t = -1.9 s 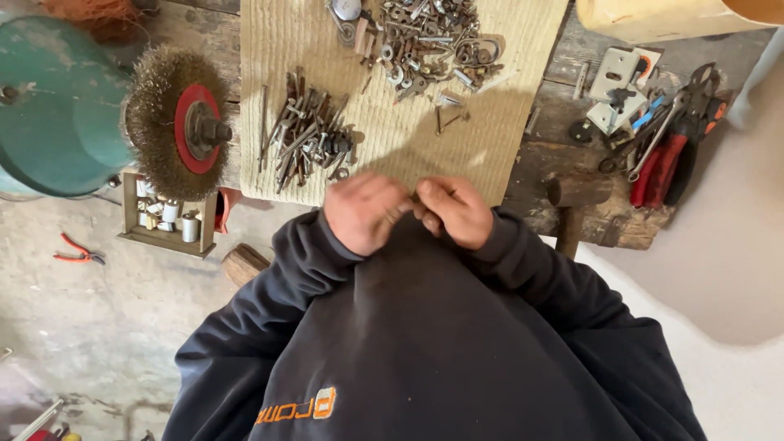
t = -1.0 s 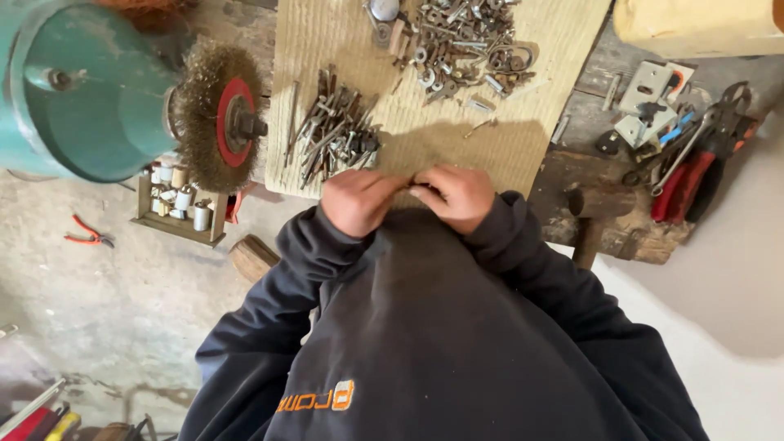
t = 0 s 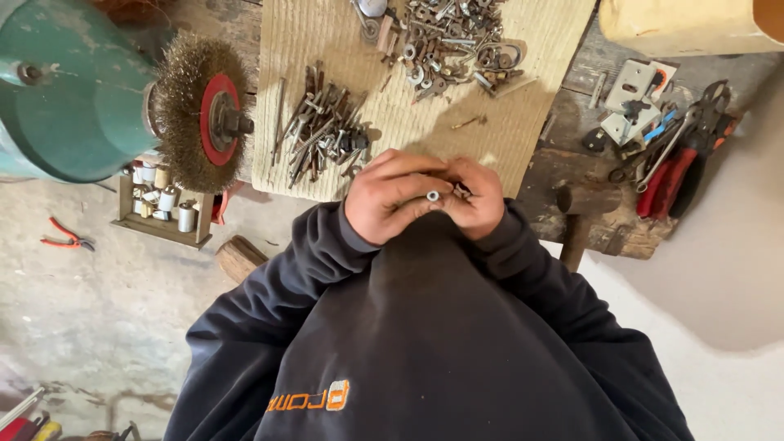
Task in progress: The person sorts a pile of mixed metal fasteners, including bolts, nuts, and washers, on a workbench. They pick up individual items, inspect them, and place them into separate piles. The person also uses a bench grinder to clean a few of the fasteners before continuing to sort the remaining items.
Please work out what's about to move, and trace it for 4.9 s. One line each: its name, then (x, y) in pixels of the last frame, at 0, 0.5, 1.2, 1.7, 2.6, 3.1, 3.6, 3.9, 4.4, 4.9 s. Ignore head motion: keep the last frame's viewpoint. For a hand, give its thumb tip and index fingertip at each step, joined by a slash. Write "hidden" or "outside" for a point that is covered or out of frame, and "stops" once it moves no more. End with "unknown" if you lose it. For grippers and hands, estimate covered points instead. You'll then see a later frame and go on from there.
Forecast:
silver metal sleeve: (432, 196) (503, 159) (575, 121) stops
small pale metal piece: hidden hidden hidden hidden hidden (453, 160) (384, 166) (365, 123) (358, 116) (358, 116)
flat rusty metal piece: hidden (425, 89) (425, 89) (425, 89) (394, 105) (374, 116) (328, 195) (307, 181) (329, 189) (360, 207)
left hand: (434, 201)/(442, 181) (430, 201)/(431, 149) (419, 205)/(424, 183) (424, 205)/(430, 184) (406, 106)/(411, 74) (356, 135)/(369, 105) (323, 190)/(340, 191) (310, 184)/(327, 210) (284, 184)/(344, 159) (362, 213)/(373, 168)
right hand: (433, 193)/(441, 184) (537, 143)/(549, 137) (481, 88)/(490, 72) (471, 86)/(481, 80) (553, 136)/(562, 130) (457, 167)/(459, 149) (379, 177)/(394, 168) (365, 126)/(385, 130) (385, 177)/(386, 169) (368, 193)/(373, 185)

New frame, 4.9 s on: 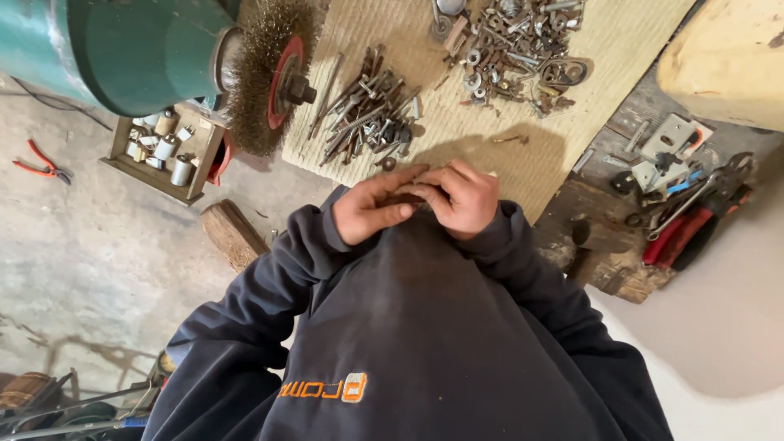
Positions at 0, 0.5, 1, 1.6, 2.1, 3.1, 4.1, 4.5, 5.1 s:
flat rusty metal piece: (410, 198) (435, 187) (448, 186) (627, 182) (631, 176) (631, 176) hidden hidden hidden
thin steel nail: hidden hidden hidden hidden hidden hidden (412, 190) (417, 162) hidden
left hand: (405, 205)/(421, 164) (411, 198)/(413, 151) (415, 192)/(433, 176) (429, 197)/(427, 198) (431, 202)/(431, 192) (419, 201)/(418, 191) (401, 188)/(409, 174) (405, 181)/(389, 183) (389, 161)/(387, 131)
right hand: (417, 186)/(425, 179) (425, 186)/(438, 177) (455, 182)/(445, 196) (635, 184)/(646, 193) (510, 116)/(521, 103) (482, 116)/(502, 118) (430, 201)/(433, 193) (424, 158)/(429, 145) (438, 130)/(440, 124)

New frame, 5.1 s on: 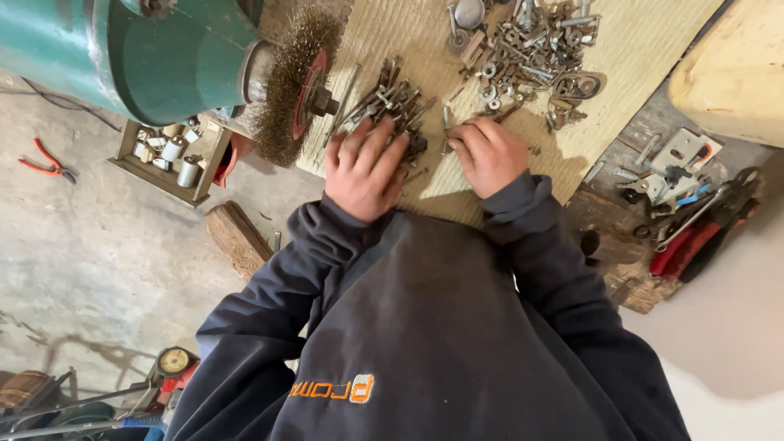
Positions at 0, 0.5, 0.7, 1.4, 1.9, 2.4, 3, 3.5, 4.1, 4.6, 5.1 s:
bunch of long bolts and nails: (387, 110) (391, 114) (398, 120) (400, 119) (399, 122) (404, 126) (365, 122) (378, 115) (377, 122) stops
small steel screw: hidden hidden hidden (442, 139) (464, 151) (501, 162) (595, 180) hidden hidden hidden hidden
short threaded bolt: hidden hidden hidden hidden hidden hidden hidden (553, 134) (484, 201) (478, 195) (501, 206)
left hand: (402, 169)/(402, 140) (407, 177)/(412, 131) (382, 161)/(370, 110) (367, 141)/(364, 104) (383, 157)/(375, 108) (388, 170)/(398, 120) (432, 173)/(442, 161) (441, 183)/(466, 168) (475, 208)/(484, 194) (468, 196)/(473, 188) (482, 211)/(484, 203)
right hand: (452, 140)/(455, 134) (456, 138)/(455, 120) (446, 122)/(463, 113) (441, 164)/(446, 156) (460, 153)/(458, 147) (504, 167)/(497, 153) (587, 182)/(599, 173) (545, 142)/(563, 147) (482, 205)/(490, 194) (476, 213)/(487, 203) (506, 215)/(512, 207)

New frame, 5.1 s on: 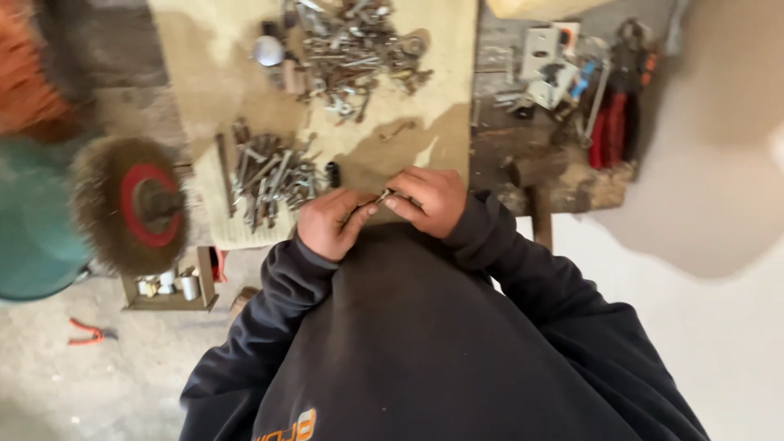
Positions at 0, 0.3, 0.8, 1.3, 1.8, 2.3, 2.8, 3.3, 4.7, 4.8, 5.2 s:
black plastic knob: (332, 174) (332, 174) (332, 174) (332, 174) (332, 174) (332, 174) (332, 174) (332, 174) (332, 174) (332, 174) (307, 192)
bunch of long bolts and nails: (270, 175) (270, 175) (270, 175) (270, 175) (270, 175) (270, 175) (270, 175) (270, 175) (270, 175) (270, 175) (246, 185)
silver metal pin: hidden hidden (437, 84) (373, 190) (478, 123) hidden hidden hidden hidden hidden hidden
left hand: (371, 208)/(370, 200) (374, 215)/(375, 207) (372, 221)/(371, 210) (363, 200)/(364, 182) (360, 216)/(360, 209) (365, 229)/(365, 216) (212, 313)/(206, 305) (164, 290)/(162, 289) (276, 291)/(281, 274) (267, 277)/(270, 260) (266, 243)/(255, 214)
right hand: (389, 201)/(393, 190) (492, 121)/(506, 120) (440, 90)/(447, 76) (389, 192)/(386, 186) (483, 137)/(492, 130) (378, 228)/(379, 215) (283, 283)/(276, 270) (340, 297)/(335, 283) (308, 188)/(314, 177) (299, 221)/(302, 210) (296, 224)/(291, 197)

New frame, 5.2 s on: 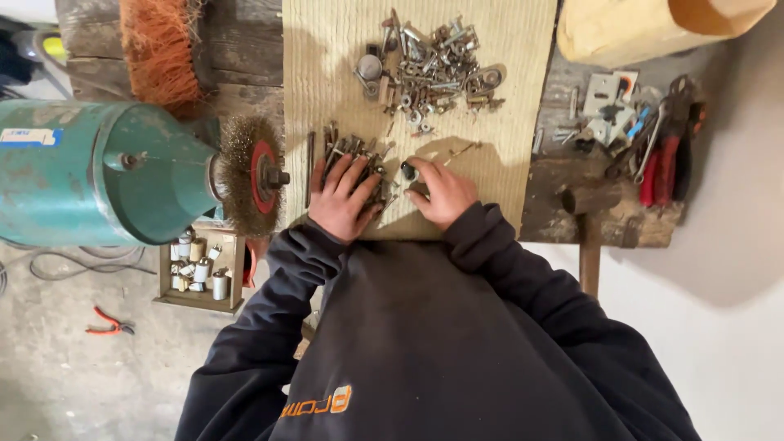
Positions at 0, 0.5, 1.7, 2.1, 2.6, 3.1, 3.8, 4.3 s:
black plastic knob: (408, 172) (400, 190) stops
bunch of long bolts and nails: (349, 159) (332, 160) (352, 169) stops
slim screw with sleeve: hidden hidden (440, 231) (450, 240) (476, 240) (481, 254) (459, 258) (460, 264)
left hand: (375, 204)/(375, 174) (380, 209)/(373, 179) (429, 231)/(426, 230) (436, 243)/(430, 242) (402, 224)/(398, 228) (412, 254)/(399, 263) (451, 266)/(432, 263) (449, 271)/(429, 271)
right hand: (405, 191)/(408, 165) (408, 165)/(401, 145) (439, 236)/(450, 227) (453, 247)/(465, 235) (477, 246)/(491, 234) (504, 252)/(504, 250) (467, 263)/(471, 254) (469, 271)/(472, 258)

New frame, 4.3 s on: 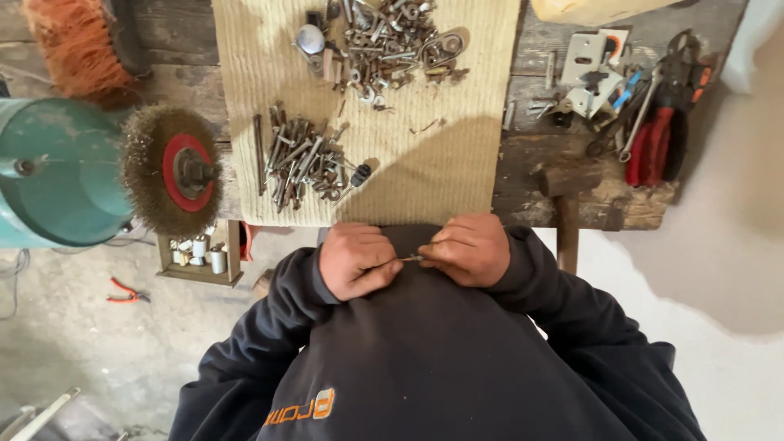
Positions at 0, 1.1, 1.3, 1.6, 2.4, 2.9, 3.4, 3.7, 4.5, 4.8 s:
slim screw with sleeve: (412, 258) (423, 260) (419, 263) (422, 387) (443, 345) (456, 318) (433, 245) (440, 258) hidden hidden
left hand: (399, 267)/(378, 268) (413, 267)/(415, 256) (407, 265)/(413, 259) (401, 364)/(421, 365) (392, 438)/(411, 423) (417, 320)/(427, 311) (416, 254)/(416, 244) (422, 265)/(423, 251) (415, 268)/(413, 255) (415, 269)/(415, 256)
right hand: (424, 265)/(423, 252) (421, 269)/(428, 253) (416, 274)/(420, 248) (445, 235)/(449, 213) (441, 216)/(440, 207) (446, 225)/(446, 214) (442, 248)/(444, 233) (446, 251)/(445, 243) (500, 397)/(525, 409) (499, 409)/(522, 413)

